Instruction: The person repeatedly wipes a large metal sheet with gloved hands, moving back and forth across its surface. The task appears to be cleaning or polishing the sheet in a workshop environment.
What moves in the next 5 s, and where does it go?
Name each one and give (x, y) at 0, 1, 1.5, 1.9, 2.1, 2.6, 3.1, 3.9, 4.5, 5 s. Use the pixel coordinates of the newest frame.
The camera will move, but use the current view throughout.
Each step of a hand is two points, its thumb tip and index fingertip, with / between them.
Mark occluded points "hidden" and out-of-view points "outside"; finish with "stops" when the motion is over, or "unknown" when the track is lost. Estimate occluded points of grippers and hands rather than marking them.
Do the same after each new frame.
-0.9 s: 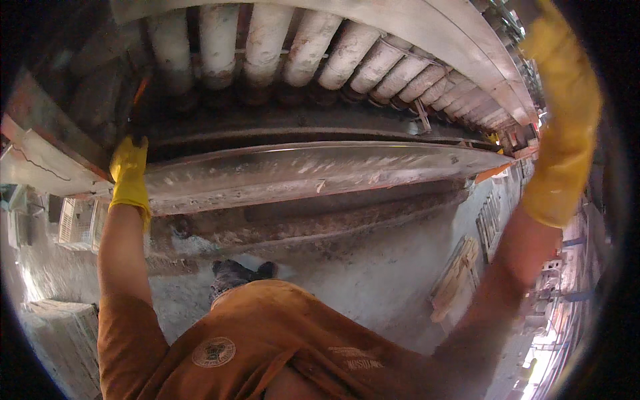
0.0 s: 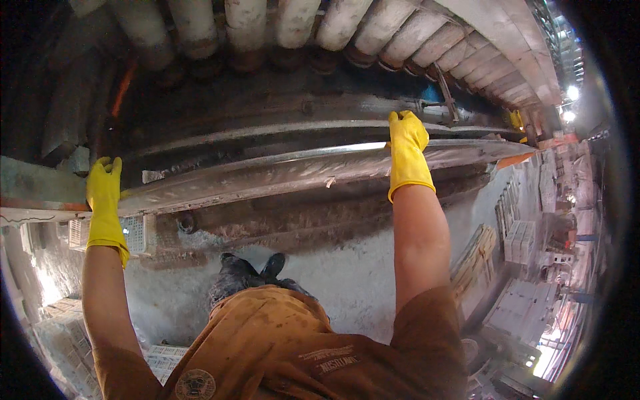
long narrow metal strip: (258, 131) (256, 132) (254, 132) (254, 132) (254, 132) (256, 133) (256, 133) (253, 131) (291, 123) (297, 120)
left hand: (118, 158)/(109, 158) (117, 160)/(107, 159) (118, 161)/(107, 161) (119, 161)/(108, 161) (119, 160)/(108, 161) (120, 159)/(111, 161) (118, 160)/(108, 161) (118, 159)/(106, 160) (105, 152)/(96, 151) (112, 156)/(103, 155)

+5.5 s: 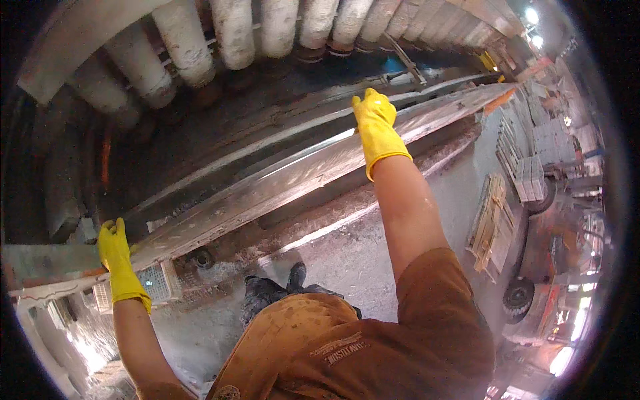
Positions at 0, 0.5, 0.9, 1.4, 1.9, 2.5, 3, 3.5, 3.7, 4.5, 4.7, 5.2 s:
long narrow metal strip: (240, 153) (236, 154) (236, 155) (234, 159) (234, 160) (231, 159) (231, 158) (228, 160) (226, 160) (229, 159) (229, 160) (234, 160)
left hand: (118, 220)/(110, 221) (122, 217)/(114, 219) (123, 217)/(112, 219) (130, 216)/(122, 220) (136, 220)/(126, 220) (134, 219)/(124, 220) (132, 216)/(122, 217) stops
right hand: (354, 98)/(367, 97) (359, 97)/(372, 94) (359, 98)/(372, 95) (364, 95)/(377, 95) (375, 101)/(388, 105) (372, 101)/(385, 102) (379, 100)/(395, 96) (373, 98)/(391, 93) (372, 98)/(389, 93) (376, 97)/(391, 95) (373, 97)/(390, 97) (378, 99)/(393, 98)

